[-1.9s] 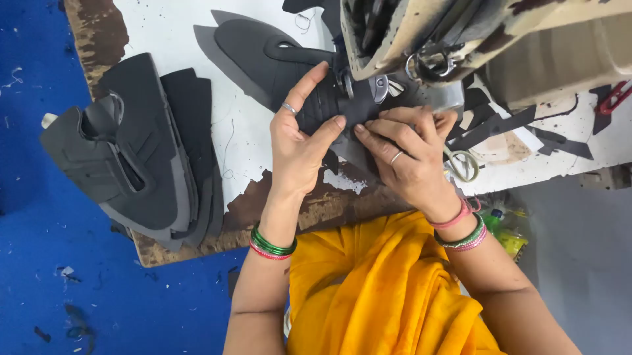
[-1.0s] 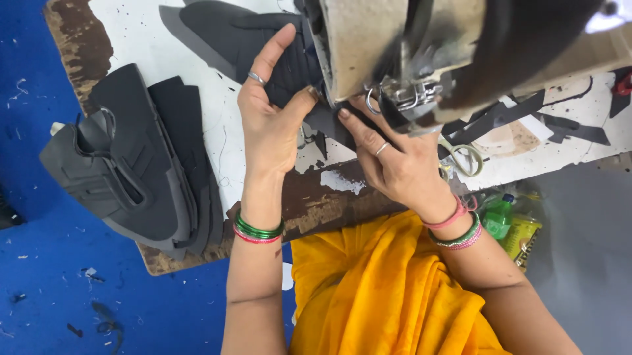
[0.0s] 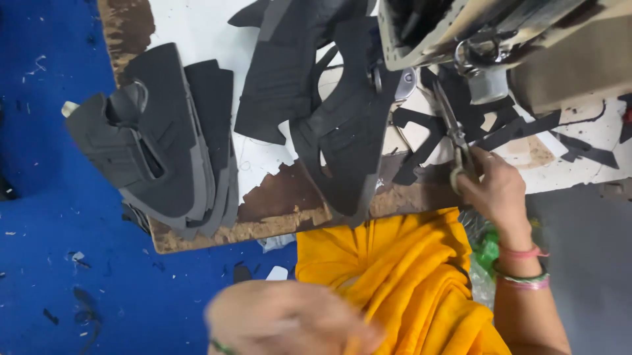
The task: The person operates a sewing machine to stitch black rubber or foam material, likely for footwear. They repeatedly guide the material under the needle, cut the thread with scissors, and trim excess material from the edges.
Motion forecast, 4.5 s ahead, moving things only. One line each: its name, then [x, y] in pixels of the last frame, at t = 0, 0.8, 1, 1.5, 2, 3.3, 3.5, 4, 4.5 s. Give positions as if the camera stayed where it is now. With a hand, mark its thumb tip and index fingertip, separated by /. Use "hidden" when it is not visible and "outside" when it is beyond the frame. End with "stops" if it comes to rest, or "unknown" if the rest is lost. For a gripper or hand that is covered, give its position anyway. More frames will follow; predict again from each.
scissors with pale handles: [454, 133] [360, 186] [349, 177] [474, 149] [494, 170] stops
black shoe upper: [346, 133] [346, 133] [346, 133] [372, 146] [367, 157] [381, 161] [377, 138] [370, 129] [377, 135]
black shoe upper: [281, 69] [248, 69] [246, 60] outside hidden hidden hidden hidden hidden
left hand: [322, 282]/[355, 274] [249, 124]/[214, 127] [246, 116]/[205, 125] [372, 116]/[367, 89] [370, 117]/[365, 90] [349, 120]/[352, 106] [353, 130]/[345, 102] [363, 150]/[349, 100] [362, 133]/[344, 79]
right hand: [464, 174]/[477, 145] [416, 217]/[364, 211] [384, 215]/[352, 199] [459, 174]/[479, 157] [376, 181]/[381, 143] [404, 158]/[398, 133] [399, 164]/[408, 123] [403, 167]/[388, 134] [405, 150]/[387, 126]

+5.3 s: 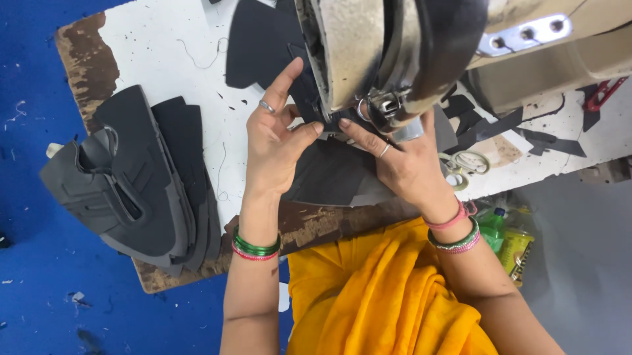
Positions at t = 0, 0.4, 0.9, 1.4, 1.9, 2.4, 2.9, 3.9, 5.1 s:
black shoe upper: [341, 148] [352, 157] [349, 158] [395, 149] [284, 112] stops
black shoe upper: [117, 179] [117, 179] [117, 179] [117, 179] [117, 179] [117, 179] [117, 179] [117, 179] [153, 187]
small black strip: hidden hidden hidden hidden hidden [368, 180] [324, 259] [96, 251] [153, 231]
left hand: [323, 129]/[301, 67] [317, 124]/[298, 59] [316, 130]/[292, 67] [363, 225]/[364, 191] [374, 160]/[381, 133] [351, 199]/[358, 190] [303, 245]/[300, 244] [117, 232]/[110, 240] [142, 221]/[128, 221]
right hand: [382, 143]/[344, 127] [599, 96]/[606, 83] [623, 93]/[624, 79] [373, 229]/[388, 183] [447, 111]/[462, 85] [413, 177]/[413, 163] [343, 243]/[336, 244] [311, 254]/[301, 247] [182, 165]/[190, 138]

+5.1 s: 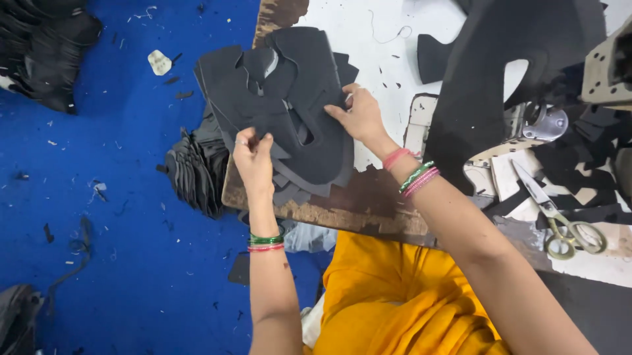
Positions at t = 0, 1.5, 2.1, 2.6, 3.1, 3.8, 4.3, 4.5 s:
black shoe upper: [286, 113] [528, 218] [536, 210] [505, 233] [497, 236] [463, 238] [471, 261] [469, 262]
small black strip: [272, 148] [544, 219] [559, 208] [545, 223] [537, 223] [515, 225] [516, 252] [514, 251]
left hand: [269, 134]/[259, 127] [504, 232]/[504, 219] [512, 229]/[505, 196] [483, 235]/[486, 211] [481, 232]/[485, 208] [470, 233]/[479, 215] [482, 251]/[493, 210] [478, 257]/[487, 232]
right hand: [329, 107]/[348, 89] [564, 252]/[584, 233] [534, 232]/[545, 211] [517, 235]/[546, 221] [523, 239]/[549, 221] outside [511, 263]/[507, 243] [514, 264]/[513, 246]

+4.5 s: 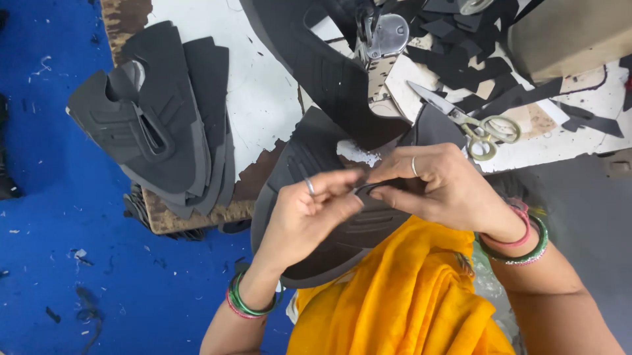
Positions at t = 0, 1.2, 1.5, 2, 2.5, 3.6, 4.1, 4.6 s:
black shoe upper: [351, 212] [347, 200] [337, 194] [340, 122] [344, 106] [329, 84] [322, 63] [311, 50]
small black strip: [380, 185] [371, 173] [355, 164] [362, 66] hidden hidden hidden hidden
left hand: [354, 205]/[358, 176] [349, 190]/[351, 166] [342, 179]/[344, 152] [351, 82]/[355, 61] [348, 57]/[352, 45] [337, 36]/[345, 20] [329, 7]/outside [367, 75]/[336, 38]
right hand: [380, 198]/[372, 182] [404, 190]/[381, 166] [414, 181]/[367, 164] [421, 86]/[374, 74] [400, 64]/[373, 50] [387, 67]/[393, 41] [379, 72]/[399, 59] [380, 80]/[389, 41]

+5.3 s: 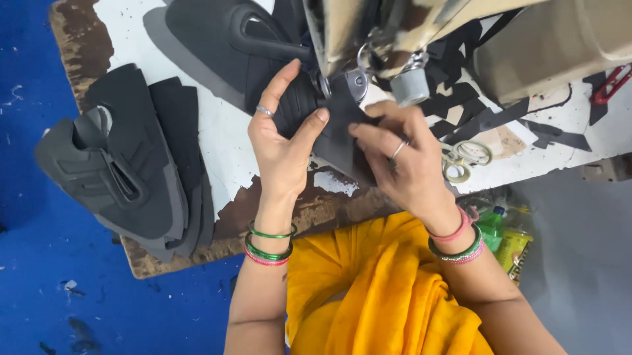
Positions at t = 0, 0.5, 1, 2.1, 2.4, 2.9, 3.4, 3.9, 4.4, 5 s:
scissors with pale handles: [450, 155] [450, 155] [450, 155] [450, 155] [426, 146] [420, 139] [420, 207] [289, 188] [416, 161] [468, 145]
black shoe upper: [266, 22] [266, 22] [266, 22] [266, 22] [266, 22] [252, 127] [188, 48] [151, 66] [112, 4] hidden
black shoe upper: [281, 74] [265, 79] [276, 53] [253, 56] [257, 164] [257, 164] [257, 164] [257, 164] [287, 132] [312, 154]
left hand: [325, 112]/[298, 66] [325, 114]/[308, 65] [321, 107]/[300, 50] [305, 88]/[267, 38] [367, 252]/[389, 232] [287, 138]/[294, 137] [197, 101]/[176, 118] [170, 137]/[148, 171] [298, 99]/[283, 52] [310, 110]/[306, 95]
right hand: [368, 136]/[359, 117] [345, 139]/[339, 130] [351, 143]/[339, 124] [396, 145]/[395, 121] [446, 168]/[442, 142] [444, 166]/[445, 137] [484, 244]/[411, 218] [347, 214]/[318, 199] [419, 194]/[427, 168] [341, 182]/[340, 143]

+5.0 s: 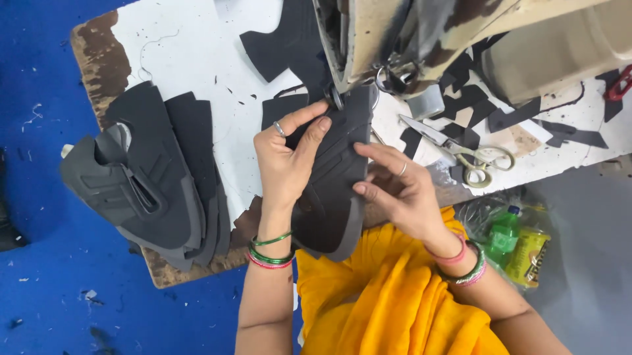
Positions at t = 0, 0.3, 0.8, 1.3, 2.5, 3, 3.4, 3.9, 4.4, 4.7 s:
black shoe upper: [331, 163] [339, 159] [355, 144] [362, 143] [368, 132] [380, 137] [379, 139] [403, 119] [396, 119] [396, 119]
small black strip: hidden hidden hidden hidden hidden hidden hidden hidden [499, 158] [381, 251]
left hand: [327, 120]/[323, 106] [321, 113]/[316, 101] [333, 151]/[319, 117] [346, 154]/[323, 110] [340, 131]/[317, 71] [327, 109]/[306, 45] [325, 113]/[306, 53] [325, 158]/[313, 148] [360, 227]/[362, 217] [373, 258]/[375, 241]
right hand: [358, 189]/[357, 151] [364, 174]/[361, 137] [392, 149]/[375, 115] [390, 169]/[369, 143] [425, 131]/[433, 88] unknown

